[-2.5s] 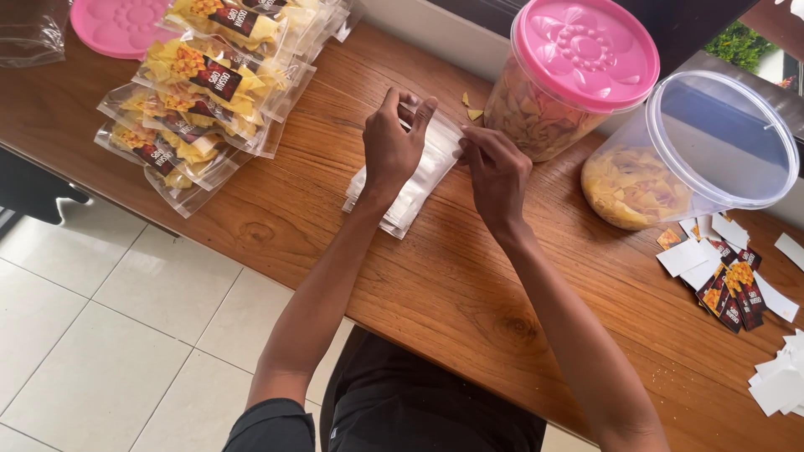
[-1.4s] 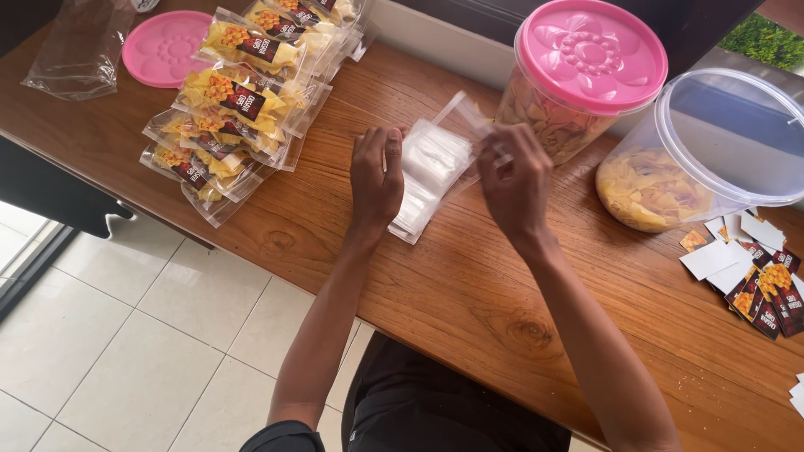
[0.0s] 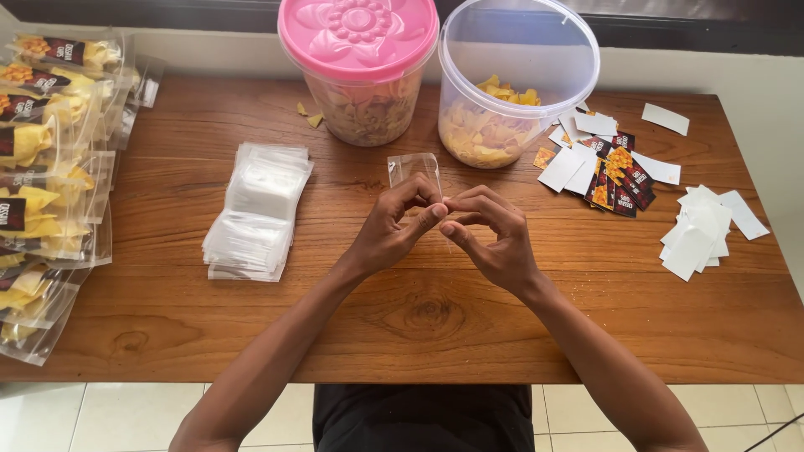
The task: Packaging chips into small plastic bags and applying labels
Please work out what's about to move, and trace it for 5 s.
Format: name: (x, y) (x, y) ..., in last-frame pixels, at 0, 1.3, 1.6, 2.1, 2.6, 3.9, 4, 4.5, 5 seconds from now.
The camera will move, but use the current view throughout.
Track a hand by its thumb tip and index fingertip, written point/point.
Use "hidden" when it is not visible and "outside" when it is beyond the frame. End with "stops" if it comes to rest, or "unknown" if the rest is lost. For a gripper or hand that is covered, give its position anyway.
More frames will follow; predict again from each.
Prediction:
small clear plastic bag: (416, 180) (449, 188) (457, 184) (456, 188) (432, 168) (386, 186) (387, 187) (388, 198) (392, 200)
left hand: (443, 205)/(441, 210) (444, 217)/(435, 229) (447, 215)/(442, 221) (440, 212)/(427, 229) (453, 220)/(436, 243) (350, 179)/(387, 162) (354, 180)/(390, 166) (364, 177)/(400, 166) (352, 164)/(390, 161)
right hand: (443, 224)/(443, 201) (440, 224)/(439, 230) (447, 215)/(452, 227) (469, 208)/(480, 231) (462, 215)/(440, 207) (429, 250)/(401, 219) (433, 249)/(401, 216) (423, 258)/(396, 226) (426, 257)/(387, 228)

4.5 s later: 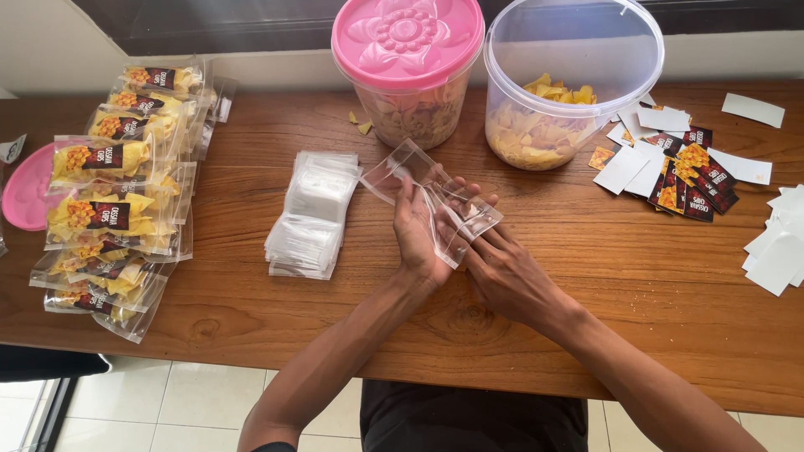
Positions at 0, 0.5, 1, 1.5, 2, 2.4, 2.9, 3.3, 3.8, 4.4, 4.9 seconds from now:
small clear plastic bag: (428, 200) (432, 201) (441, 206) (442, 216) (451, 193) (452, 186) (425, 178) (420, 175) (420, 172) (413, 173) (411, 173)
left hand: (406, 179)/(441, 168) (395, 167)/(432, 163) (397, 173)/(442, 172) (394, 157)/(409, 150) (492, 213)/(493, 183) (477, 203)/(485, 176) (427, 170)/(455, 163) (407, 168)/(451, 156) (405, 170)/(451, 157) (401, 171)/(446, 159) (395, 169)/(443, 157)
right hand: (463, 259)/(436, 226) (466, 258)/(427, 228) (463, 272)/(435, 224) (454, 277)/(431, 237) (462, 264)/(453, 231) (476, 242)/(469, 225) (495, 205)/(478, 188) (527, 83)/(521, 81) (486, 116)/(498, 111) (498, 128)/(503, 123) (497, 128)/(496, 123)

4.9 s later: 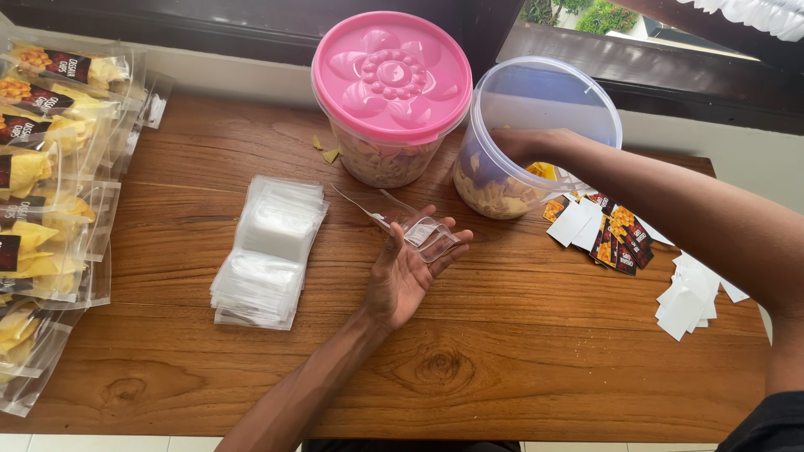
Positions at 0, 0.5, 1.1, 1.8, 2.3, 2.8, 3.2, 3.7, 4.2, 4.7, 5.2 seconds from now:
small clear plastic bag: (403, 225) (407, 226) (402, 225) (402, 225) (402, 225) (407, 225) (418, 233) (425, 236) stops
pinch of yellow chips: hidden hidden hidden hidden hidden (512, 144) (530, 146) (527, 195) (484, 253) (465, 248) (417, 237)
left hand: (392, 223)/(434, 208) (396, 223)/(437, 209) (397, 223)/(435, 208) (394, 220)/(434, 209) (392, 218)/(435, 208) (398, 217)/(440, 209) (408, 226)/(464, 217) (411, 229)/(475, 216) (428, 239)/(469, 221) (432, 235)/(484, 228) (417, 230)/(477, 229)
right hand: (479, 177)/(477, 170) (491, 173)/(484, 164) (479, 194)/(485, 184) (488, 199)/(494, 184) (489, 187)/(498, 174) (516, 152)/(503, 136) (541, 155)/(528, 140) (548, 217)/(532, 182) (496, 263)/(478, 245) (484, 269)/(464, 242) (485, 263)/(454, 251)

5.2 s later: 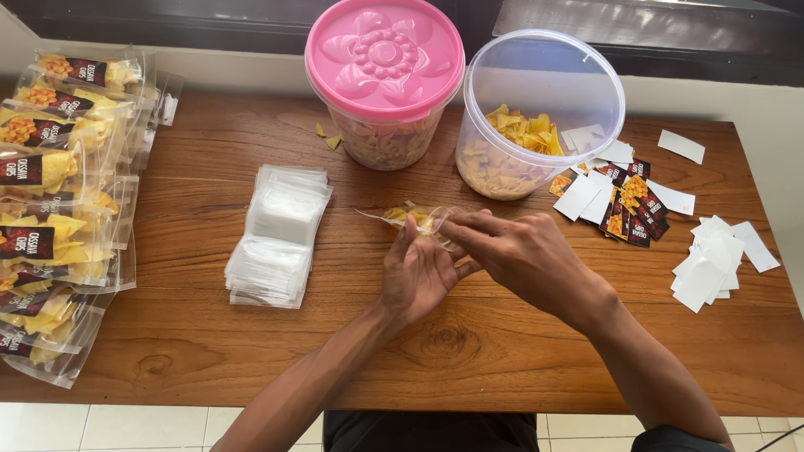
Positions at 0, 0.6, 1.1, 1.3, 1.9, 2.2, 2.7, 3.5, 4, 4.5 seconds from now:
pinch of yellow chips: (407, 218) (398, 209) (392, 204) stops
left hand: (406, 211)/(469, 208) (404, 208)/(463, 198) (397, 208)/(460, 207) (391, 206)/(456, 205) (392, 210)/(442, 200) (392, 210)/(443, 200) (390, 209)/(443, 200) (390, 208)/(443, 200) (392, 208)/(445, 201) (394, 207)/(459, 206)
right hand: (471, 240)/(440, 229) (487, 253)/(439, 241) (516, 123)/(500, 112) (507, 133)/(485, 111) (499, 143)/(492, 134) (500, 148)/(492, 133) (491, 156)/(498, 149) (499, 164)/(507, 159) (499, 161)/(502, 157) (513, 134)/(505, 117)

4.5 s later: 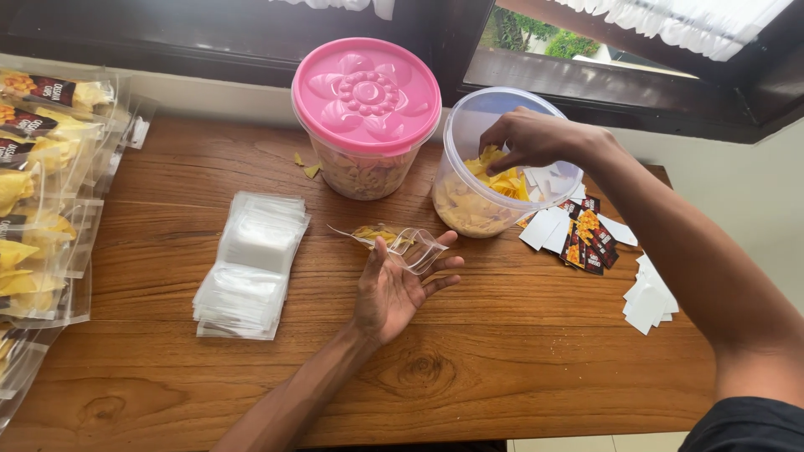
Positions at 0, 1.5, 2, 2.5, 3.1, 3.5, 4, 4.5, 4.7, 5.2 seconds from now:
pinch of yellow chips: (374, 235) (368, 251) (367, 250) hidden hidden hidden hidden hidden hidden hidden
pinch of yellow chips: (487, 161) (421, 251) (408, 253) (397, 247) hidden hidden hidden hidden hidden hidden
right hand: (485, 170)/(478, 154) (443, 258)/(434, 249) (421, 264)/(404, 240) (445, 289)/(412, 264) (526, 139)/(516, 135) (506, 180)/(517, 168) (504, 170)/(498, 164) (483, 171)/(474, 169) (486, 181)/(477, 183) (497, 206)/(486, 190)

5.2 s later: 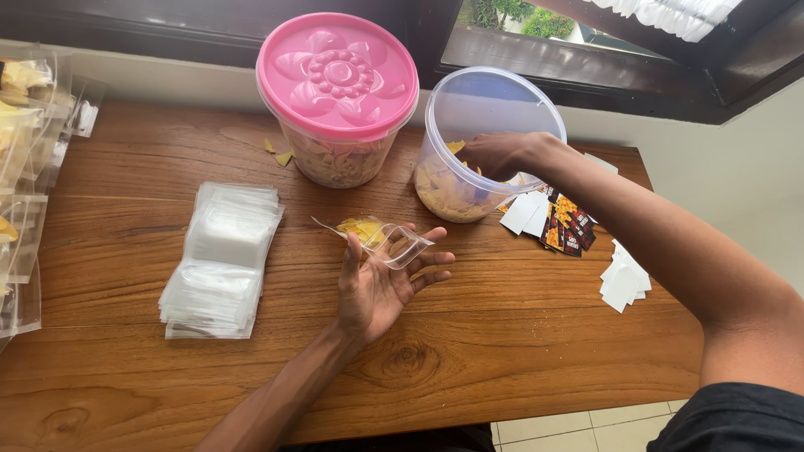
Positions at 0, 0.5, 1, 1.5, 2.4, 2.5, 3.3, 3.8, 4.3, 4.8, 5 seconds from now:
pinch of yellow chips: hidden hidden (480, 152) (485, 131) (400, 239) (397, 241) hidden hidden hidden hidden hidden
pinch of yellow chips: hidden hidden hidden hidden hidden hidden hidden hidden hidden (483, 124) (496, 103)
left hand: (345, 234)/(413, 225) (343, 234)/(415, 224) (341, 232)/(415, 222) (346, 227)/(418, 219) (354, 230)/(420, 218) (355, 225)/(421, 210) (354, 232)/(420, 218) (351, 229)/(415, 218) (350, 230)/(415, 217) (355, 231)/(417, 219) (356, 226)/(427, 221)
right hand: (478, 191)/(466, 176) (472, 175)/(464, 181) (476, 166)/(472, 162) (490, 139)/(493, 125) (418, 252)/(406, 244) (424, 267)/(399, 250) (467, 252)/(435, 253) (477, 185)/(453, 167) (468, 177)/(461, 171) (490, 129)/(485, 122) (495, 113)/(502, 99)

